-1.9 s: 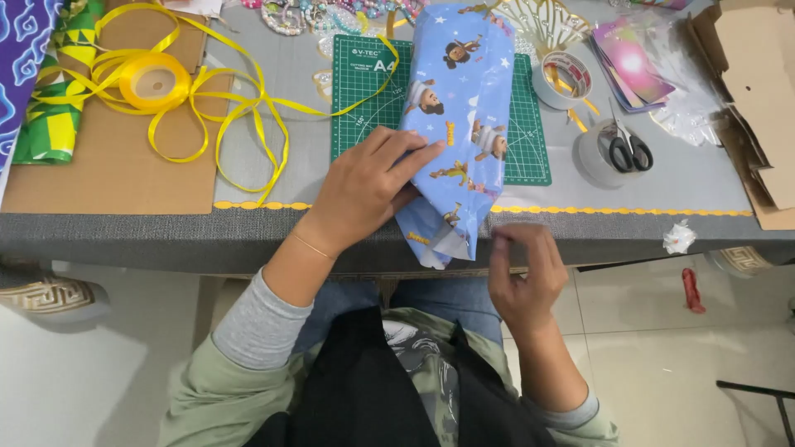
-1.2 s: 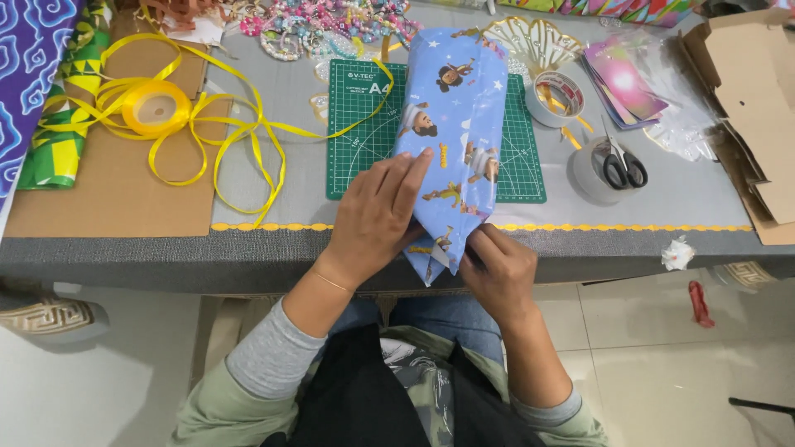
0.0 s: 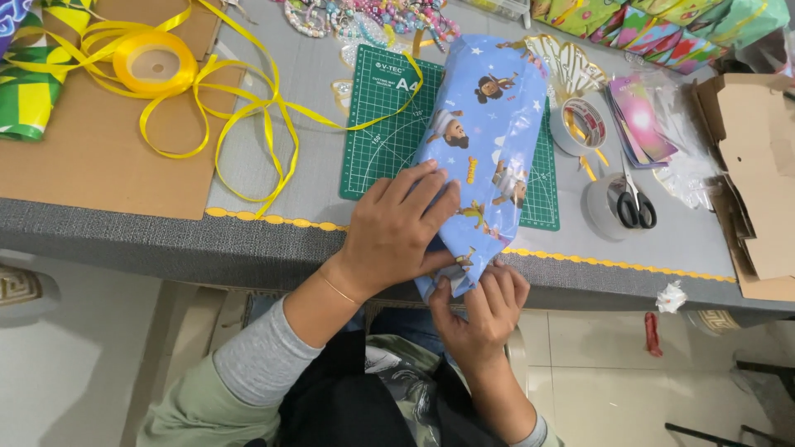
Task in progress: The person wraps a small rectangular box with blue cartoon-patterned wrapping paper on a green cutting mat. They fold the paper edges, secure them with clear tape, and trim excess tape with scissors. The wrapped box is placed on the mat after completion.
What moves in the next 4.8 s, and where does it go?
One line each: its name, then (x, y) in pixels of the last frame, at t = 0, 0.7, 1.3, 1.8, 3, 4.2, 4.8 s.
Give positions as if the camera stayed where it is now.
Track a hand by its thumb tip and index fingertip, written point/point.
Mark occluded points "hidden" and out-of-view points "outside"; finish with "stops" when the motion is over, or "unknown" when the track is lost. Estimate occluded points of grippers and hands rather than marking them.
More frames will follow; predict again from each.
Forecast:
box in blue cartoon wrapping paper: (482, 154) (485, 153) (488, 154) (486, 154) (495, 167) stops
left hand: (480, 254)/(456, 190) (478, 262)/(463, 186) (483, 277)/(492, 201) (480, 256)/(490, 248) (489, 220)/(483, 233) (471, 244)/(482, 235) (471, 274)/(483, 236)
right hand: (447, 276)/(457, 281) (501, 238)/(494, 239) (481, 268)/(499, 237) (479, 275)/(491, 273) (451, 294)/(460, 330) (477, 259)/(489, 242) (464, 242)/(487, 238)

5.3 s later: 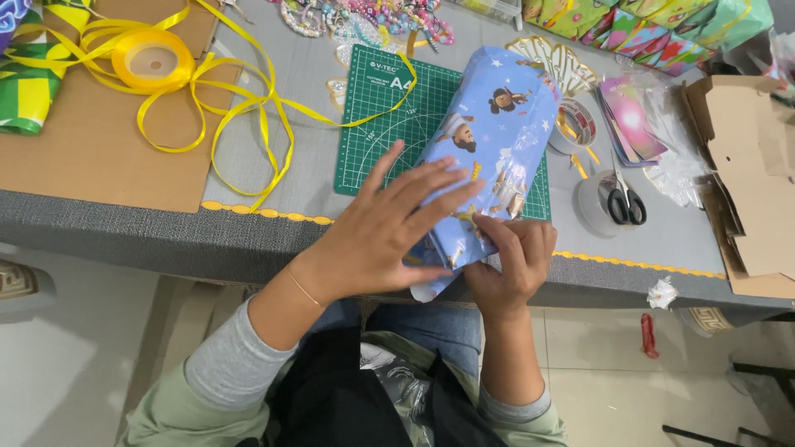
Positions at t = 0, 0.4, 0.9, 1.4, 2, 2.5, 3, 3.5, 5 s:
left hand: (452, 277)/(479, 188) (426, 217)/(449, 151) (453, 316)/(423, 273) (427, 292)/(418, 292) (425, 293)/(441, 283) (446, 293)/(441, 247) (453, 300)/(441, 248) (420, 237)/(429, 228) (416, 272)/(439, 267)
right hand: (484, 221)/(479, 217) (472, 225)/(466, 216) (478, 219)/(468, 210) (479, 208)/(464, 200) (462, 202)/(459, 200) (459, 207)/(459, 205) (457, 221)/(462, 204) (471, 224)/(444, 215) (457, 223)/(503, 181)

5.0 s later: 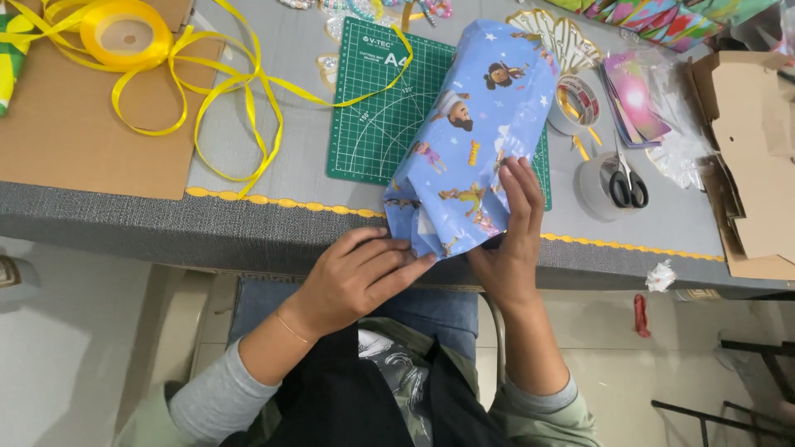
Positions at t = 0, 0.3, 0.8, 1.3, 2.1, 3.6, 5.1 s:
box in blue cartoon wrapping paper: (478, 137) (479, 136) (481, 137) (481, 137) (454, 115) (469, 135) (469, 135)
large clear tape roll: (605, 187) (605, 187) (605, 187) (605, 187) (605, 187) (598, 181) (421, 319)
left hand: (413, 263)/(437, 257) (410, 269)/(432, 269) (409, 269)/(426, 271) (415, 267)/(429, 268) (434, 250)/(437, 234) (372, 277)/(389, 259) (463, 388)/(447, 365)
right hand: (456, 212)/(504, 168) (454, 215)/(504, 172) (440, 232)/(499, 175) (460, 225)/(491, 177) (456, 201)/(469, 161) (645, 208)/(628, 193) (497, 396)/(489, 385)

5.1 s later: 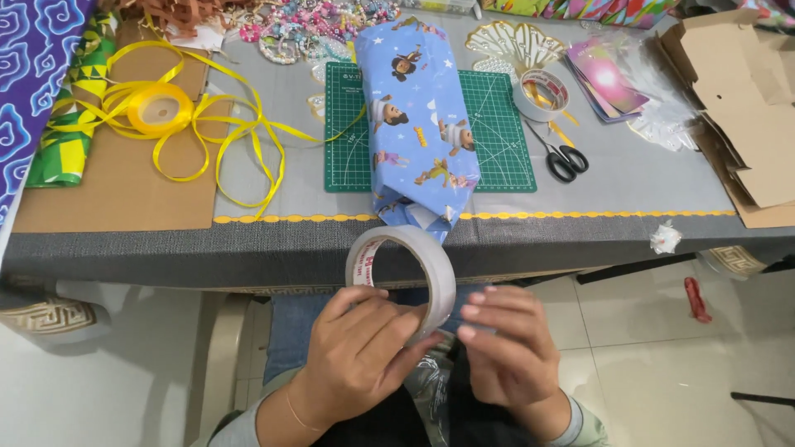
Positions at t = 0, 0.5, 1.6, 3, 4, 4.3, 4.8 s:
left hand: (438, 332)/(423, 316) (431, 309)/(436, 299) (424, 311)/(435, 290) (417, 315)/(427, 285) (430, 334)/(435, 308) (424, 339)/(428, 313) (426, 331)/(432, 304)
right hand: (475, 340)/(465, 330) (473, 301)/(470, 293) (463, 304)/(468, 289) (457, 299)/(457, 292) (466, 293)/(465, 282) (457, 298)/(457, 295) (457, 295)/(467, 293)

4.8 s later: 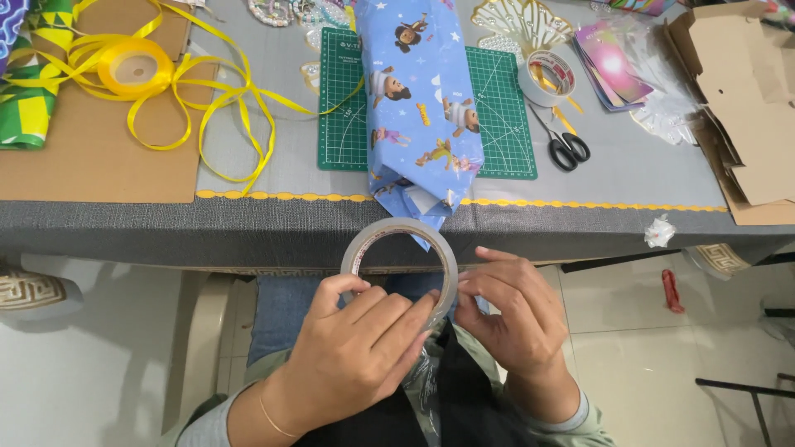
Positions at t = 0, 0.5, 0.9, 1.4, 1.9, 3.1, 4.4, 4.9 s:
large clear tape roll: (399, 274) (399, 273) (396, 270) (397, 273) (389, 277) (506, 286) (570, 193) (568, 186)
black-handled scissors: (558, 139) (558, 139) (558, 139) (558, 139) (558, 139) (558, 139) (626, 158) (625, 157)
left hand: (424, 324)/(431, 296) (427, 321)/(431, 295) (425, 320)/(432, 291) (425, 316)/(433, 292) (432, 320)/(417, 303) (525, 305)/(538, 272) (586, 202)/(592, 165) (580, 201)/(584, 137)
right hand: (458, 288)/(469, 285) (457, 287)/(466, 284) (455, 291)/(462, 276) (472, 280)/(465, 285) (463, 276)/(455, 288) (602, 148)/(591, 139) (583, 175)/(614, 139) (589, 172)/(621, 139)

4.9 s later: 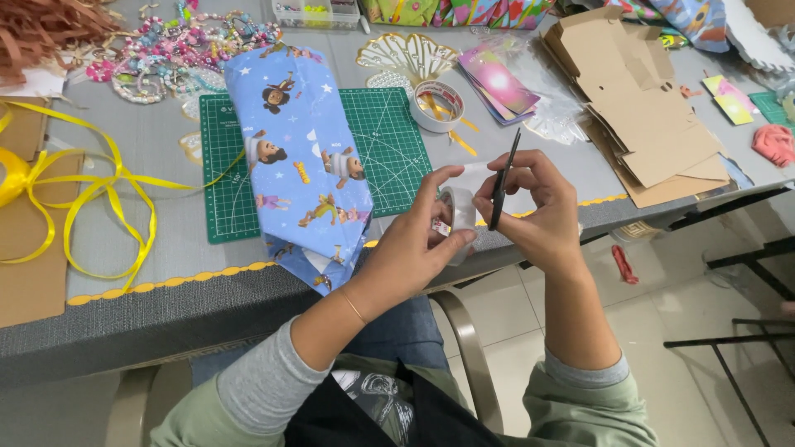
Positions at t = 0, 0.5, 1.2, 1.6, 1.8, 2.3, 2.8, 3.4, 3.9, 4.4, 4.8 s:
large clear tape roll: (455, 223) (458, 226) (457, 230) (457, 232) (457, 232) (453, 227) (464, 274) (436, 271) (458, 193) (448, 195) (448, 195)
black-handled scissors: (503, 184) (533, 173) (512, 223) (510, 217) (511, 215) (515, 179) (486, 181) (487, 187) stops
left hand: (468, 236)/(459, 173) (470, 238)/(472, 194) (472, 233)/(476, 206) (471, 236)/(474, 206) (472, 238)/(474, 201) (469, 241)/(447, 161) (467, 309)/(465, 223) (386, 321)/(343, 253) (277, 256)/(240, 195) (286, 248)/(249, 189) (311, 249)/(260, 181)
right hand: (476, 203)/(494, 168) (499, 191)/(517, 157) (521, 249)/(503, 211) (528, 231)/(503, 208) (532, 230)/(502, 207) (505, 207)/(510, 167) (501, 200)/(497, 178) (460, 251)/(444, 235) (483, 184)/(507, 171) (350, 255)/(371, 220) (341, 247)/(366, 208)

